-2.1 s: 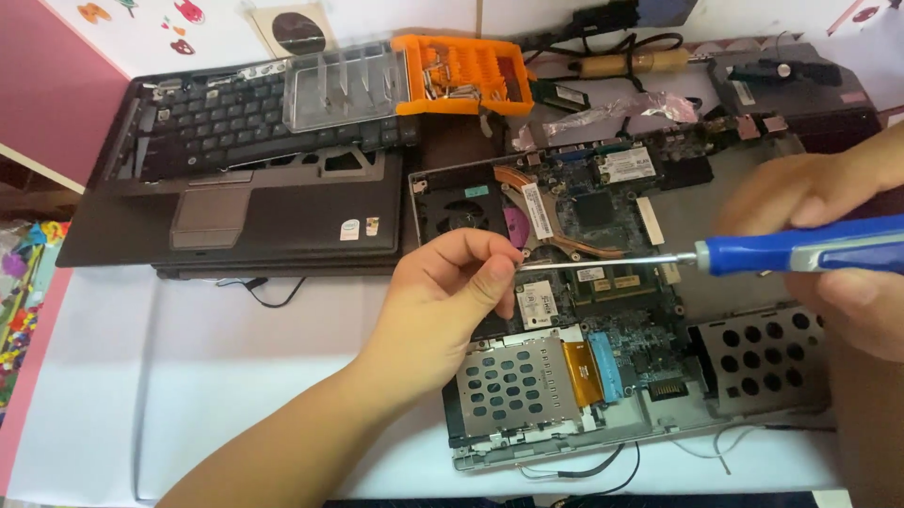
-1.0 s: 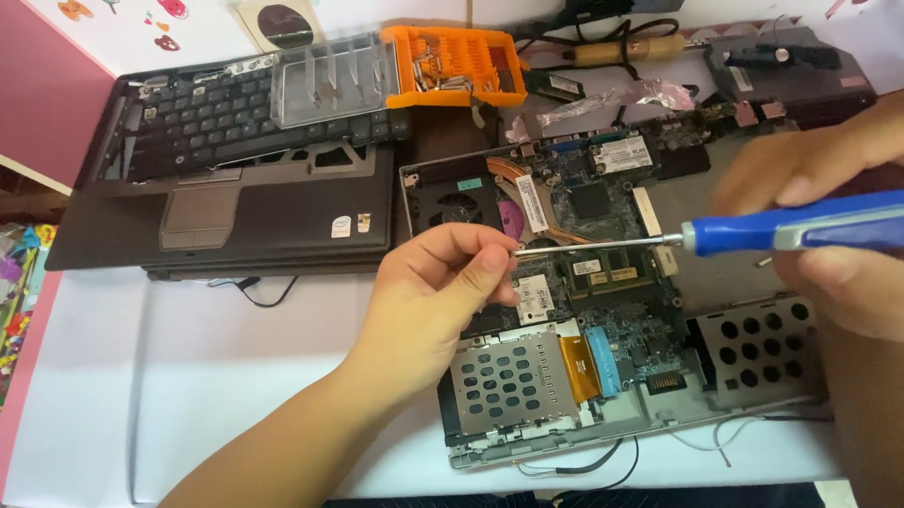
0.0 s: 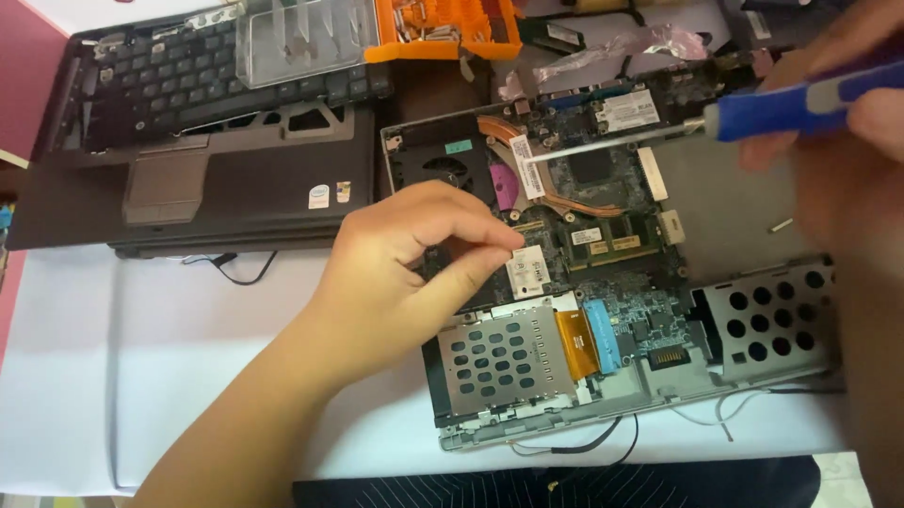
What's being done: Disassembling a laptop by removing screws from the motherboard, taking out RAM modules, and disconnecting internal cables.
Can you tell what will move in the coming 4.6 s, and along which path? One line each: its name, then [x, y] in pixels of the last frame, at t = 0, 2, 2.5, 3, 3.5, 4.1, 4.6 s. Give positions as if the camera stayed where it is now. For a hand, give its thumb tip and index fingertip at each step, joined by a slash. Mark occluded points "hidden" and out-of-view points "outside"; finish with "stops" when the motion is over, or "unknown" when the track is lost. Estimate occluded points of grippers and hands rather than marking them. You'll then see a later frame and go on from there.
blue and grey screwdriver: [766, 114] hidden [706, 229] [709, 228] [712, 227] [713, 227] [703, 187]
left hand: [499, 249]/[517, 243] [534, 295]/[568, 173] [530, 297]/[583, 206] [538, 297]/[585, 239] [533, 300]/[579, 247] [538, 304]/[557, 297] [528, 291]/[548, 295]

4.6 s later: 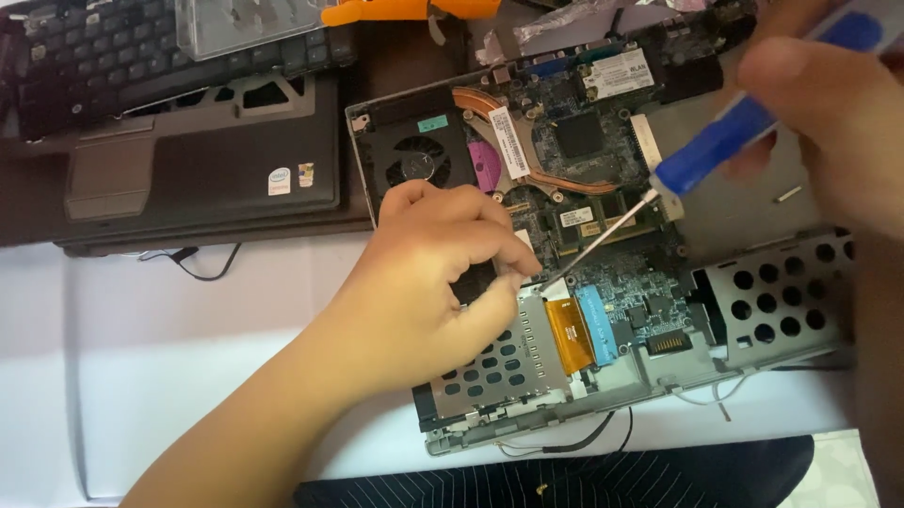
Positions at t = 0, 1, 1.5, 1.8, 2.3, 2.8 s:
blue and grey screwdriver: [702, 154] [680, 159] [679, 163] [682, 192] [637, 208] [652, 200]
left hand: [512, 278]/[535, 281] [511, 288]/[529, 292] [527, 299]/[533, 299] [527, 296]/[529, 310] [523, 304]/[526, 311] [505, 305]/[526, 300]
right hand: [728, 110]/[738, 137] [714, 49]/[738, 80] [708, 58]/[736, 100] [807, 131]/[735, 129] [612, 284]/[618, 169] [672, 245]/[622, 156]

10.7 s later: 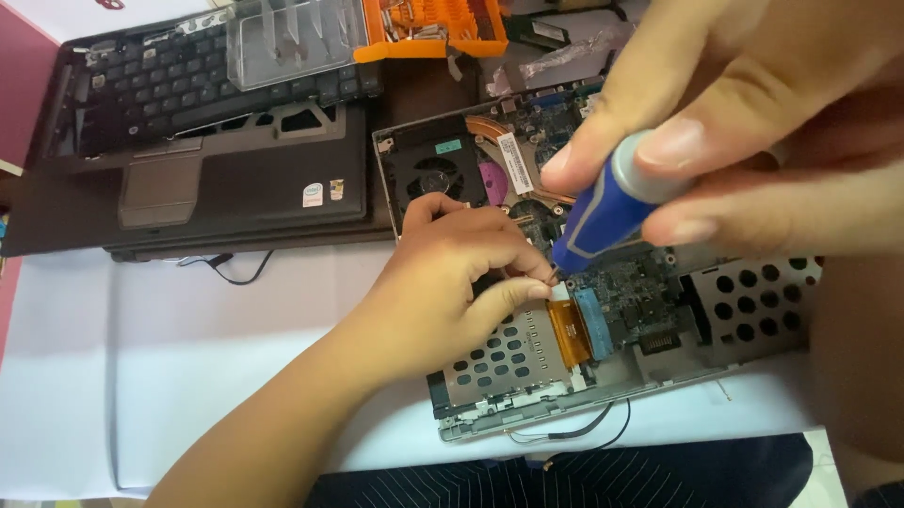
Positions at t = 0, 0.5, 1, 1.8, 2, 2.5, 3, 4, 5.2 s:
blue and grey screwdriver: hidden hidden [693, 193] [585, 200] [581, 179] [580, 193] [587, 182] [660, 162] [643, 119]
left hand: [545, 286]/[545, 296] [508, 251]/[539, 248] [505, 429]/[537, 288] [412, 186]/[426, 164] [332, 144]/[330, 119] [383, 172]/[368, 126] [405, 196]/[365, 121] [487, 288]/[509, 267] [419, 226]/[380, 117]

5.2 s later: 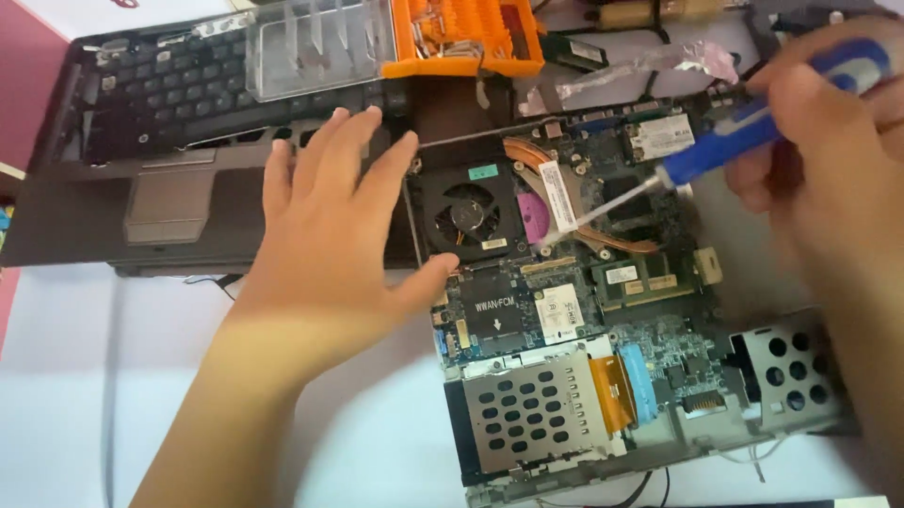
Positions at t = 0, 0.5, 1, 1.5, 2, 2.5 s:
blue and grey screwdriver: [703, 155] [695, 157] [659, 170] [604, 220] [593, 224] [641, 154]
left hand: [447, 259]/[410, 137] [468, 295]/[407, 131] [481, 317]/[391, 139] [479, 313]/[392, 157] [402, 203]/[401, 239] [282, 69]/[302, 73]
right hand: [781, 70]/[769, 86] [789, 75]/[766, 82] [743, 143]/[718, 100] [663, 237]/[645, 170] [658, 246]/[635, 182] [711, 144]/[696, 119]

